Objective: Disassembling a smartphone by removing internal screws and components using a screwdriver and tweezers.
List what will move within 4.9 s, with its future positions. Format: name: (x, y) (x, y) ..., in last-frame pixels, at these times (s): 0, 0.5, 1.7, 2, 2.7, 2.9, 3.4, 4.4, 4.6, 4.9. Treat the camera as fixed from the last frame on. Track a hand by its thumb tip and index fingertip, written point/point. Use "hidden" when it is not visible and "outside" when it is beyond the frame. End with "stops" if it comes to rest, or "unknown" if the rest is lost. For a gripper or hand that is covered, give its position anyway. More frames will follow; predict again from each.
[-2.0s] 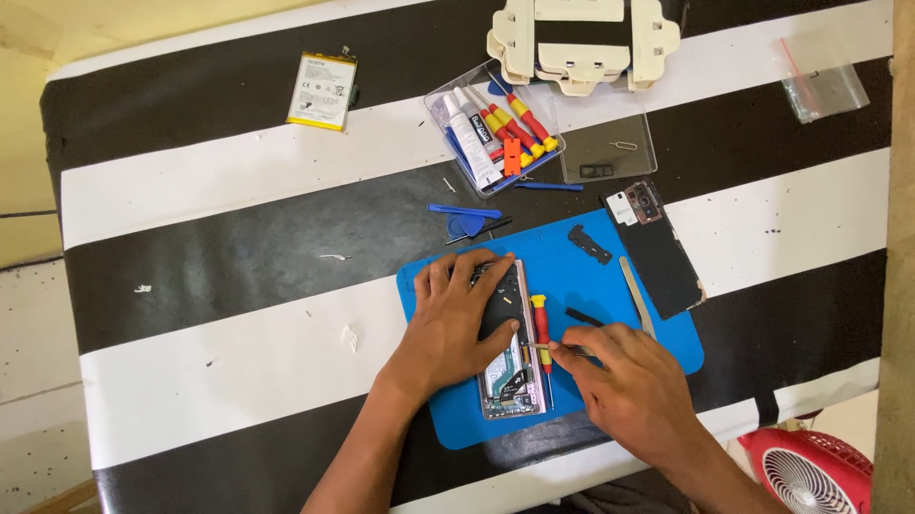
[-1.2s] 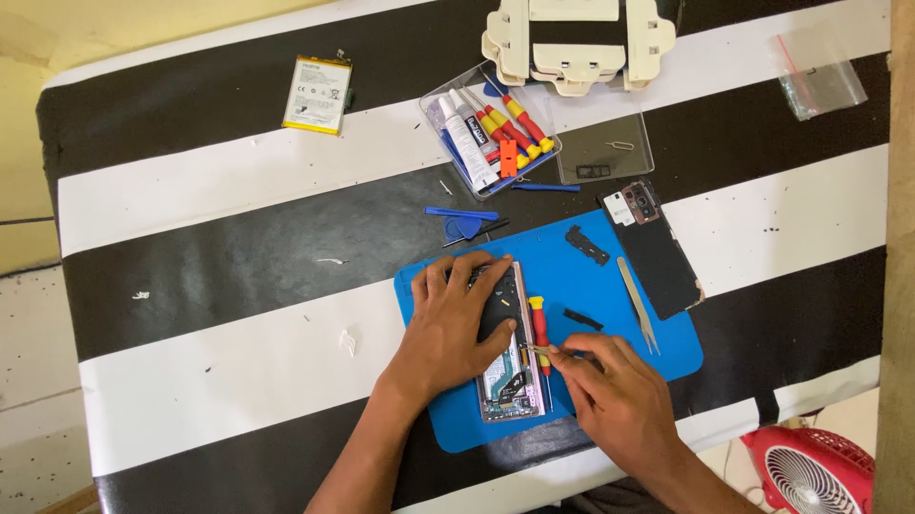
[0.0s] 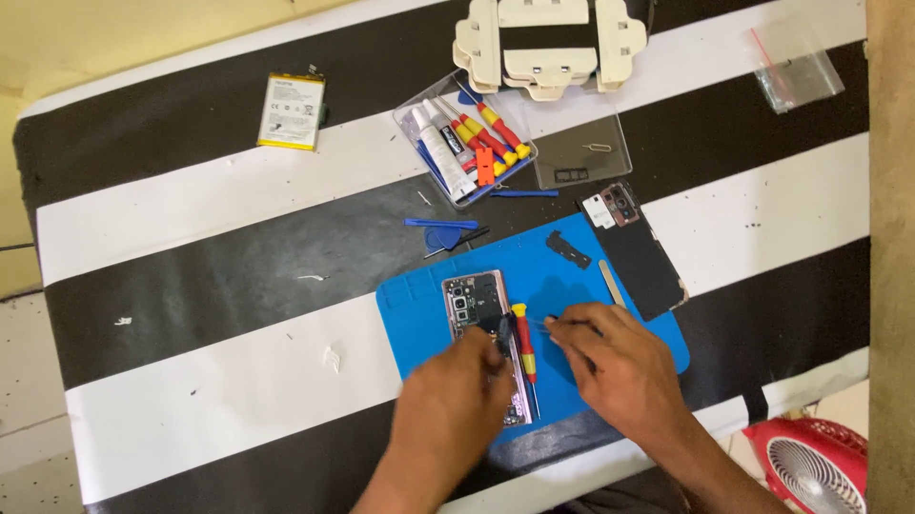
metal tweezers: (560, 324) (544, 326) (399, 261) (382, 257) (404, 257) (407, 257) (411, 255) (479, 323) (474, 316) (470, 314)
red and yellow screwdriver: (526, 347) (526, 347) (526, 347) (526, 347) (526, 347) (526, 347) (520, 310) (570, 333) (579, 318) (571, 294)
small black screwdriver: (459, 241) (459, 241) (459, 241) (460, 244) (555, 225) (556, 218) (538, 241) stops
black charging coil sheet: (502, 340) (530, 353) (530, 353) (530, 353) (530, 353) (530, 353) (524, 354) (498, 363) stops
left hand: (509, 368)/(493, 368) (460, 310)/(458, 284) (412, 278)/(415, 275) (400, 274)/(402, 268) (417, 277)/(418, 269) (418, 278)/(419, 269) (420, 278)/(423, 269) (474, 348)/(465, 338) (466, 343)/(459, 322) (462, 340)/(456, 321)
right hand: (559, 340)/(547, 324) (553, 338)/(543, 315) (554, 221)/(547, 213) (487, 234)/(483, 225) (594, 233)/(593, 226) (593, 213)/(589, 211) (542, 314)/(521, 306) (565, 361)/(570, 315) (572, 343)/(594, 287) (557, 318)/(589, 253)

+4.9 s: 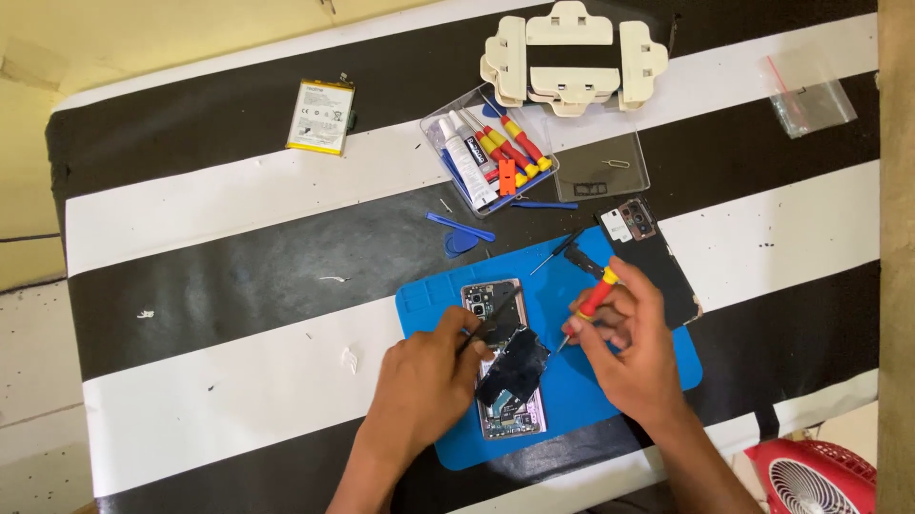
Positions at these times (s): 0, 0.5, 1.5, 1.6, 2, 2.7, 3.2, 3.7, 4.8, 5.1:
metal tweezers: (489, 320) (454, 285) (468, 277) (466, 279) (456, 292) (460, 295) (462, 293) (461, 292) (469, 298) (469, 298)
red and yellow screwdriver: (589, 304) (573, 362) (582, 343) (597, 335) (591, 302) (550, 304) (551, 306) (548, 320) (532, 318) (535, 321)
black charging coil sheet: (513, 370) (516, 369) (546, 359) (553, 358) (548, 381) stops
left hand: (481, 345)/(474, 327) (473, 310)/(470, 297) (489, 308)/(480, 283) (491, 309)/(475, 278) (480, 295)/(474, 294) (484, 303)/(475, 307) (484, 303)/(477, 307) (486, 302)/(477, 305) (496, 311)/(485, 317) (497, 308)/(484, 320)
right hand: (575, 327)/(609, 264) (540, 363)/(558, 382) (564, 356)/(559, 364) (569, 337)/(582, 356) (576, 327)/(574, 287) (541, 312)/(575, 270) (540, 315)/(576, 273) (529, 324)/(568, 285) (525, 330)/(540, 295) (524, 335)/(540, 302)

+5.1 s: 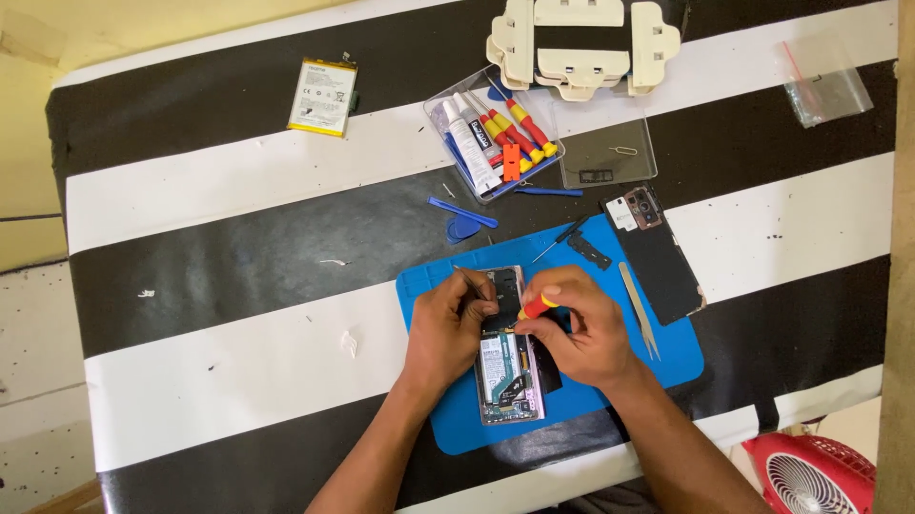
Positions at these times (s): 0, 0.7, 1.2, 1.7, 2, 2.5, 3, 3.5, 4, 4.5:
metal tweezers: (469, 283) (473, 294) (475, 296) (474, 295) (449, 278) (441, 276) (456, 280) (458, 283) (455, 280) (449, 275)
red and yellow screwdriver: (535, 307) (532, 308) (533, 307) (531, 306) (551, 295) (531, 304) (530, 325) (517, 398) (527, 424) (569, 298)
left hand: (498, 293)/(484, 306) (499, 298)/(495, 316) (501, 297)/(494, 317) (500, 298)/(494, 314) (473, 283)/(468, 290) (464, 280)/(462, 293) (479, 287)/(475, 300) (472, 292)/(478, 298) (472, 292)/(477, 295) (469, 283)/(467, 286)
right hand: (524, 321)/(541, 287) (523, 320)/(542, 284) (528, 317)/(536, 283) (524, 317)/(539, 278) (540, 313)/(581, 257) (513, 319)/(556, 272) (515, 336)/(552, 296) (528, 422)/(514, 373) (525, 438)/(521, 424) (565, 311)/(560, 270)

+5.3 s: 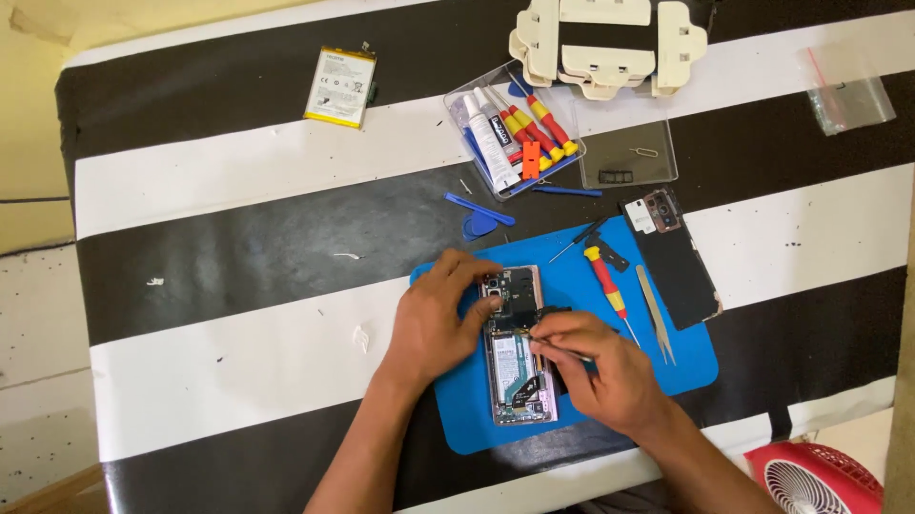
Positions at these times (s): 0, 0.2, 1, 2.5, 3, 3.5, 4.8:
metal tweezers: (560, 350) (556, 357) (523, 364) (545, 362) (544, 361) (564, 373) (538, 366)
left hand: (497, 296)/(496, 269) (502, 301)/(495, 256) (505, 304)/(501, 261) (503, 305)/(501, 262) (504, 305)/(501, 262) (510, 318)/(502, 262) (502, 336)/(503, 262)
right hand: (546, 356)/(540, 342) (545, 370)/(538, 346) (532, 421)/(536, 411) (564, 429)/(563, 420) (558, 425)/(571, 424) (565, 400)/(577, 391) (557, 417)/(547, 383)

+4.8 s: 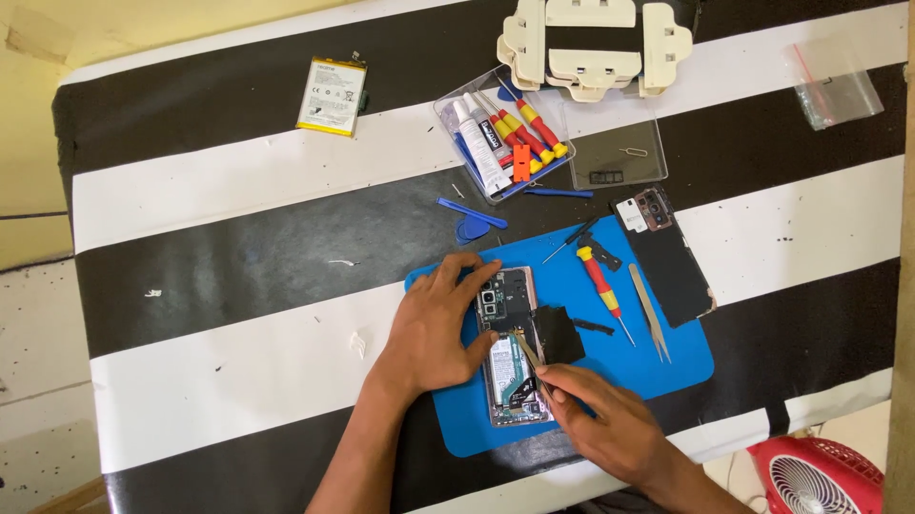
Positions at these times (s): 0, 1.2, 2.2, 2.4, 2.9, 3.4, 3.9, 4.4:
metal tweezers: (535, 366) (537, 365) (553, 363) (572, 369) (528, 374) (488, 374) (565, 362) (571, 355)
left hand: (498, 337)/(497, 264) (500, 334)/(496, 263) (501, 335)/(497, 263) (502, 335)/(495, 264) (501, 336)/(498, 264) (497, 336)/(499, 264) (500, 335)/(493, 290) (477, 326)/(489, 301)
right hand: (555, 416)/(544, 383) (548, 418)/(546, 385) (561, 401)/(568, 387) (568, 392)/(581, 386) (516, 414)/(535, 394) (483, 393)/(473, 366) (566, 381)/(564, 360) (566, 373)/(565, 347)

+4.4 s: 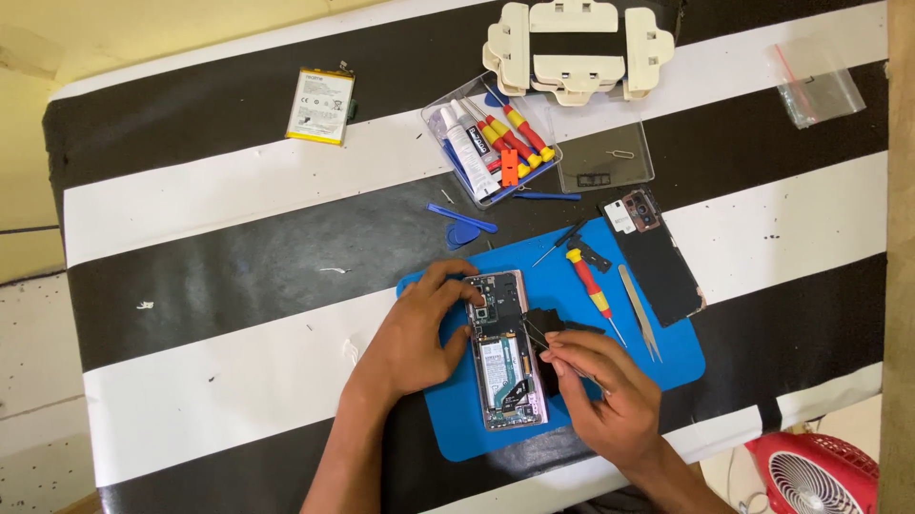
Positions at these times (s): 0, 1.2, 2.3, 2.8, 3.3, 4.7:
metal tweezers: (560, 357) (630, 330) (616, 329) (570, 270) (562, 288) (566, 299)
left hand: (468, 330)/(479, 304) (500, 324)/(488, 313) (460, 280)/(471, 257) (455, 293)/(479, 267) (479, 288)/(489, 274) (479, 288)/(483, 271)
right hand: (556, 374)/(555, 349) (621, 332)/(620, 317) (608, 335)/(608, 314) (562, 268)/(564, 259) (550, 282)/(554, 273) (552, 301)/(554, 289)

